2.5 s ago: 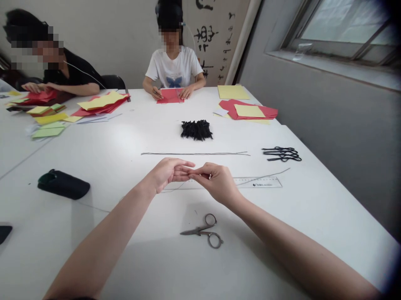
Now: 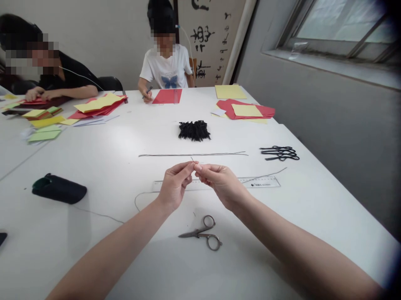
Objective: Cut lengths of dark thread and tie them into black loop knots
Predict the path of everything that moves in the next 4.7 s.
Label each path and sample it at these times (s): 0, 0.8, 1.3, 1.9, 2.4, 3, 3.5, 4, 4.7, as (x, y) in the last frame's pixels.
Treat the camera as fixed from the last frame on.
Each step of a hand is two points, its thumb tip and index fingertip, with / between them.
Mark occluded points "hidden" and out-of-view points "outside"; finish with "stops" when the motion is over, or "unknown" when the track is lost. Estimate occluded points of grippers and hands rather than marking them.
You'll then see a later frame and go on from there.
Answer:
length of dark cord: (247, 182) (216, 188) (217, 189) (218, 182) (216, 180) (216, 180) (216, 180) (215, 180) (210, 158)
left hand: (194, 164)/(196, 164) (202, 168)/(201, 174) (203, 168)/(203, 173) (198, 162)/(201, 171) (203, 168)/(205, 170) (203, 168)/(204, 172) (202, 168)/(202, 173) (202, 168)/(203, 171) (198, 163)/(201, 170)
right hand: (195, 166)/(198, 177) (203, 158)/(199, 165) (203, 161)/(205, 167) (202, 162)/(201, 166) (203, 163)/(201, 167) (203, 162)/(204, 170) (204, 163)/(203, 168) (206, 159)/(202, 165) (220, 145)/(221, 154)

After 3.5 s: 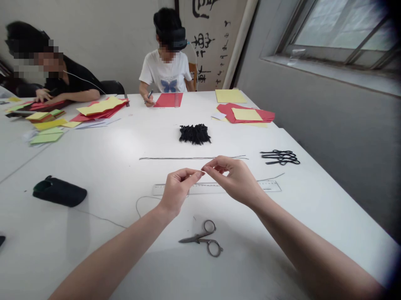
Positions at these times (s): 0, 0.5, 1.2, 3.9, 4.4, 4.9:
dark thread spool: (60, 192) (60, 192) (60, 192) (18, 211) (55, 198) (58, 197)
length of dark cord: (216, 184) (216, 185) (210, 163) hidden hidden (281, 214)
thin spool thread strand: (137, 203) (136, 204) (141, 204) (178, 192) (183, 202) (188, 223)
left hand: (202, 172)/(203, 177) (203, 172)/(204, 175) (199, 167)/(201, 174) (41, 194)/(35, 203) (83, 195)/(63, 190) (143, 190)/(147, 175)
right hand: (205, 167)/(204, 172) (206, 163)/(203, 169) (220, 149)/(222, 159) unknown

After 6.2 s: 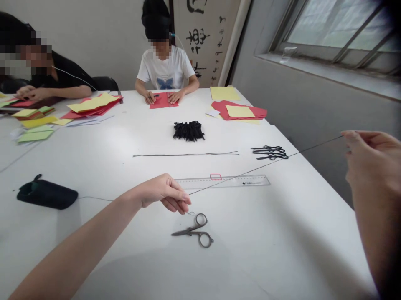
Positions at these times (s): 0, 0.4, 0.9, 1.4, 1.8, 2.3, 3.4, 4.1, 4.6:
small metal scissors: (194, 231) (194, 231) (194, 231) (194, 231) (194, 231) (194, 231) (208, 214) (206, 216) (205, 224)
length of dark cord: (266, 165) (259, 181) (249, 188) (230, 182) (258, 167) (244, 180) stops
thin spool thread strand: (103, 199) (117, 199) (162, 215) (162, 215) (158, 199) (113, 200) (124, 196) (124, 196) (112, 199)
left hand: (192, 199)/(190, 205) (198, 214)/(199, 221) (175, 203)/(178, 194) (228, 191)/(228, 191) (192, 190)/(189, 194) (193, 196)/(191, 198) (198, 182)/(197, 186) (200, 187)/(198, 192) (199, 188)/(198, 192)
right hand: (341, 135)/(341, 133) (319, 153)/(322, 151) (305, 152)/(308, 151) (247, 164)/(246, 166) (329, 145)/(330, 143) unknown

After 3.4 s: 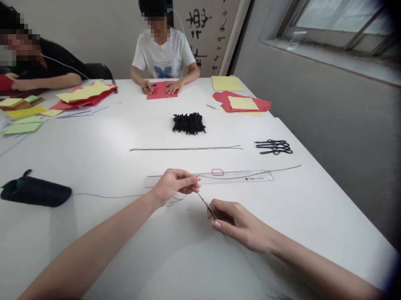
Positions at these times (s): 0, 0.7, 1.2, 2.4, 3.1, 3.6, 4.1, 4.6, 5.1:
small metal scissors: (211, 212) (209, 214) (208, 222) (203, 232) stops
length of dark cord: (247, 175) (247, 176) (248, 176) (222, 174) (212, 173) (238, 201) (227, 205) (236, 209) (237, 209)
thin spool thread strand: (119, 197) (119, 197) (104, 201) (104, 201) (104, 201) (104, 201) (104, 201) (104, 201) (121, 200)
left hand: (201, 178)/(199, 183) (203, 184)/(200, 189) (201, 185)/(199, 189) (176, 184)/(171, 189) (204, 189)/(201, 196) (205, 195)/(202, 202) (204, 198)/(201, 203) (180, 197)/(178, 194) (192, 194)/(191, 198)
right hand: (209, 222)/(216, 226) (205, 224)/(217, 229) (217, 236)/(221, 233) (223, 173)/(232, 181) (220, 168)/(225, 176) (217, 181)/(208, 179) (201, 190)/(207, 196) (206, 188)/(211, 193) (204, 177)/(207, 183)

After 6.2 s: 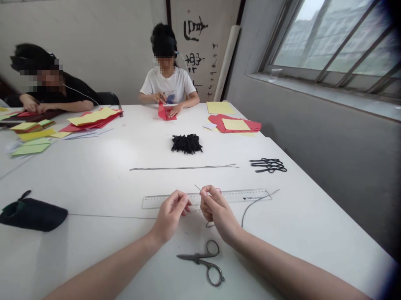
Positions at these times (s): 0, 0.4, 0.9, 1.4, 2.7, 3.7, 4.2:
length of dark cord: (243, 219) (242, 214) (238, 215) (236, 214) (235, 216) (232, 223) (232, 221)
thin spool thread strand: (119, 217) (124, 211) (129, 200) (133, 194) (133, 195) (128, 198) (129, 197)
left hand: (188, 195)/(188, 204) (191, 204)/(195, 198) (193, 204)/(196, 213) (191, 203)/(195, 209) (191, 203)/(194, 206) (196, 211)/(192, 219) (196, 217)/(193, 223)
right hand: (201, 188)/(204, 195) (206, 183)/(208, 191) (195, 198)/(195, 206) (195, 205)/(197, 211) (194, 205)/(195, 211) (195, 204)/(188, 207) (195, 211)/(190, 214)

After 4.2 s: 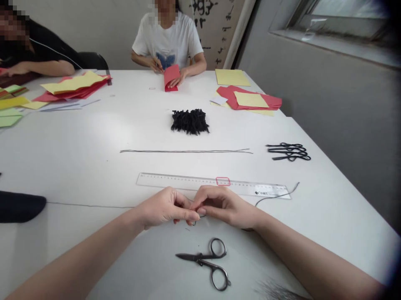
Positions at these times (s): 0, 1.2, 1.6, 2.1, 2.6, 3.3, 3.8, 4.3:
length of dark cord: (251, 229) (249, 231) (250, 231) (246, 231) (257, 207) (252, 234) (206, 175) (217, 193)
thin spool thread strand: (97, 206) (100, 204) (99, 206) (99, 205) (98, 205) (93, 210) (28, 214) (58, 212)
left hand: (200, 218)/(196, 224) (203, 216)/(197, 225) (204, 213)/(196, 227) (202, 206)/(195, 223) (203, 208)/(194, 225) (203, 210)/(190, 225) (161, 199)/(152, 210) (122, 205)/(117, 208)
right hand: (201, 212)/(193, 213) (197, 207)/(200, 210) (199, 203)/(201, 208) (200, 197)/(196, 199) (198, 201)/(200, 205) (205, 192)/(204, 196) (273, 142)/(273, 150) (326, 173)/(327, 181)

